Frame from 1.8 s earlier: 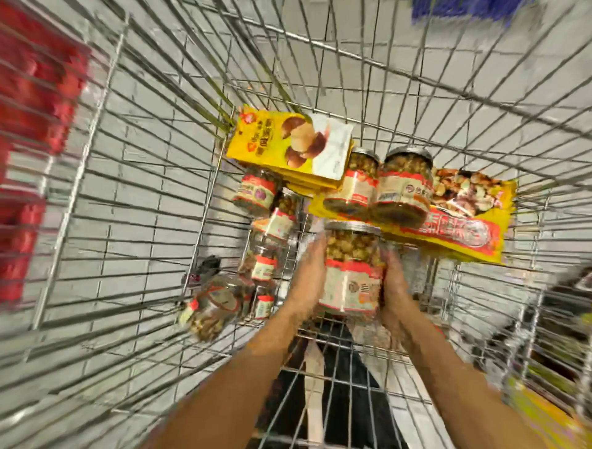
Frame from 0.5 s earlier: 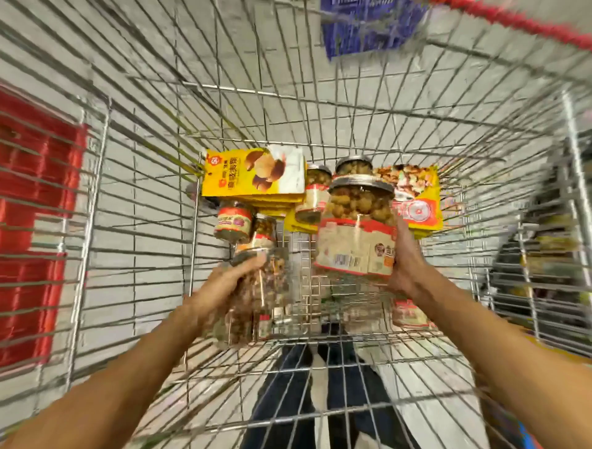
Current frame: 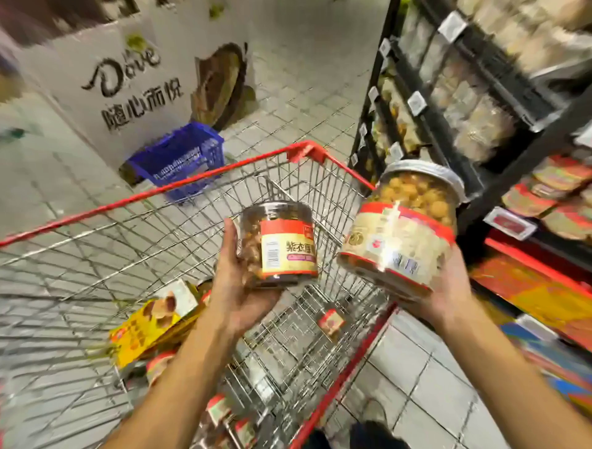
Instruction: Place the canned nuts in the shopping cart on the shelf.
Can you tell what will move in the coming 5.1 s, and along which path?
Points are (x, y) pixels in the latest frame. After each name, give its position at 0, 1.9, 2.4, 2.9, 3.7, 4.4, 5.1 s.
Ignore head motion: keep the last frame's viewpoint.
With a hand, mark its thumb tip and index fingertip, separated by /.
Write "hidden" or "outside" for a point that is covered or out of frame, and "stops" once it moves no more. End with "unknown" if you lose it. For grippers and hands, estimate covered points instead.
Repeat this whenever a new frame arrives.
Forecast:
large jar of coated peanuts: (402, 230) hidden hidden outside outside outside outside
small jar of cashews: (278, 243) hidden hidden outside stops

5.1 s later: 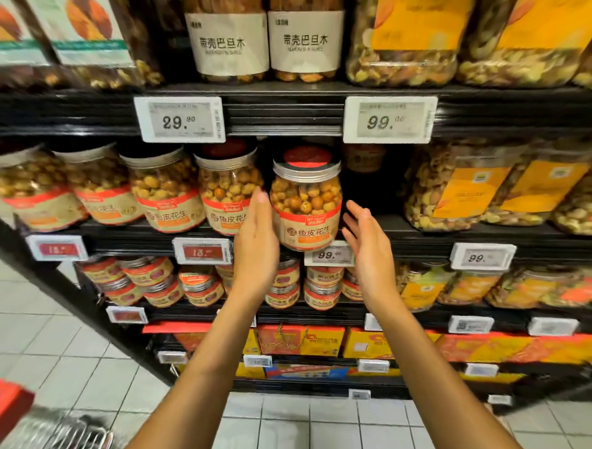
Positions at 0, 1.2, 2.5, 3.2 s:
left hand: (258, 199)/(265, 187) outside outside outside
right hand: (360, 211)/(346, 198) outside outside outside

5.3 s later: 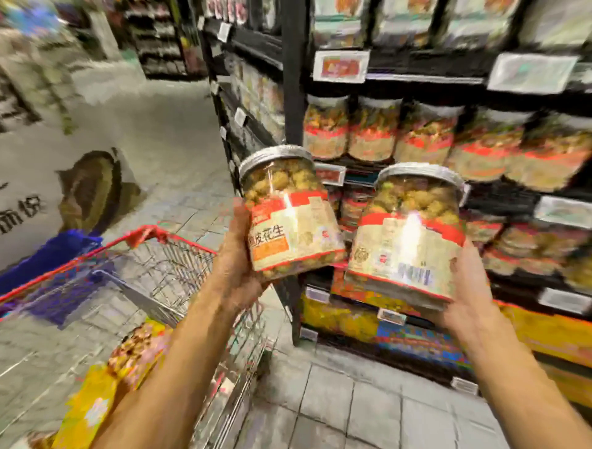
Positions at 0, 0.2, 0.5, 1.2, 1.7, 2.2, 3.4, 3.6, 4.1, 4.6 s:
large jar of coated peanuts: hidden (448, 199) (572, 199) outside outside outside outside outside hidden hidden
large jar of coated peanuts: hidden (547, 235) outside outside outside outside outside outside outside hidden

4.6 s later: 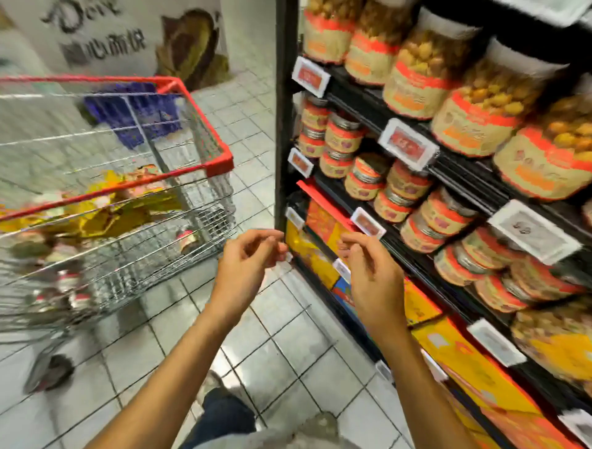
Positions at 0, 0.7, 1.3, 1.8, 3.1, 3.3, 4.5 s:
large jar of coated peanuts: hidden (52, 259) (52, 259) (52, 259) (66, 252) (49, 231) (304, 145)
small jar of cashews: hidden (18, 245) (18, 245) (21, 242) (96, 232) (81, 210) (365, 195)
left hand: (272, 237)/(287, 236) outside outside (14, 243)/(11, 250) (65, 245)/(68, 254) (41, 226)/(53, 229) (259, 90)/(305, 114)
right hand: (351, 245)/(335, 238) outside unknown

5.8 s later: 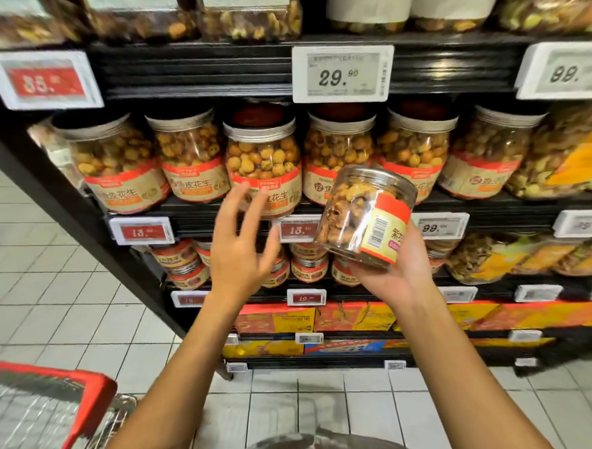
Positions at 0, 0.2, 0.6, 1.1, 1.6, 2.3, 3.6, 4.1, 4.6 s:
small jar of cashews: (366, 216) (362, 207) (348, 252) (272, 311) (262, 288) (262, 252) hidden hidden hidden
left hand: (273, 219)/(255, 185) (281, 214)/(273, 184) (255, 229)/(280, 235) (236, 285)/(261, 283) (221, 278)/(241, 266) (238, 271)/(245, 249) outside unknown
right hand: (380, 203)/(361, 200) (377, 195)/(358, 193) (374, 223)/(344, 225) (311, 275)/(277, 275) (297, 307)/(281, 292) (288, 269)/(276, 254) outside unknown

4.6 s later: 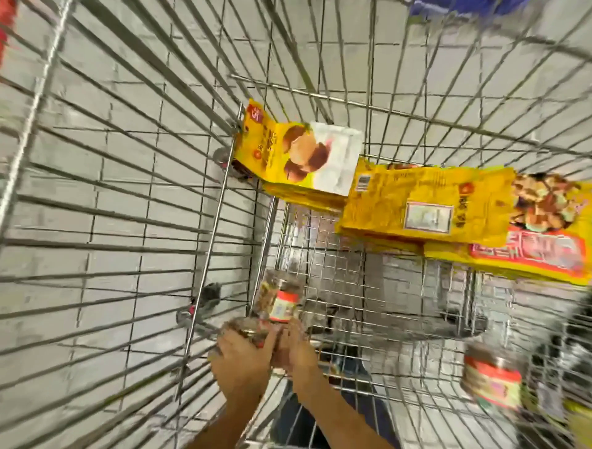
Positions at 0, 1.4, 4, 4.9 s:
small jar of cashews: (244, 335) (450, 222) hidden hidden
left hand: (271, 329)/(242, 340) (413, 203)/(443, 220) unknown
right hand: (285, 336)/(280, 345) outside unknown

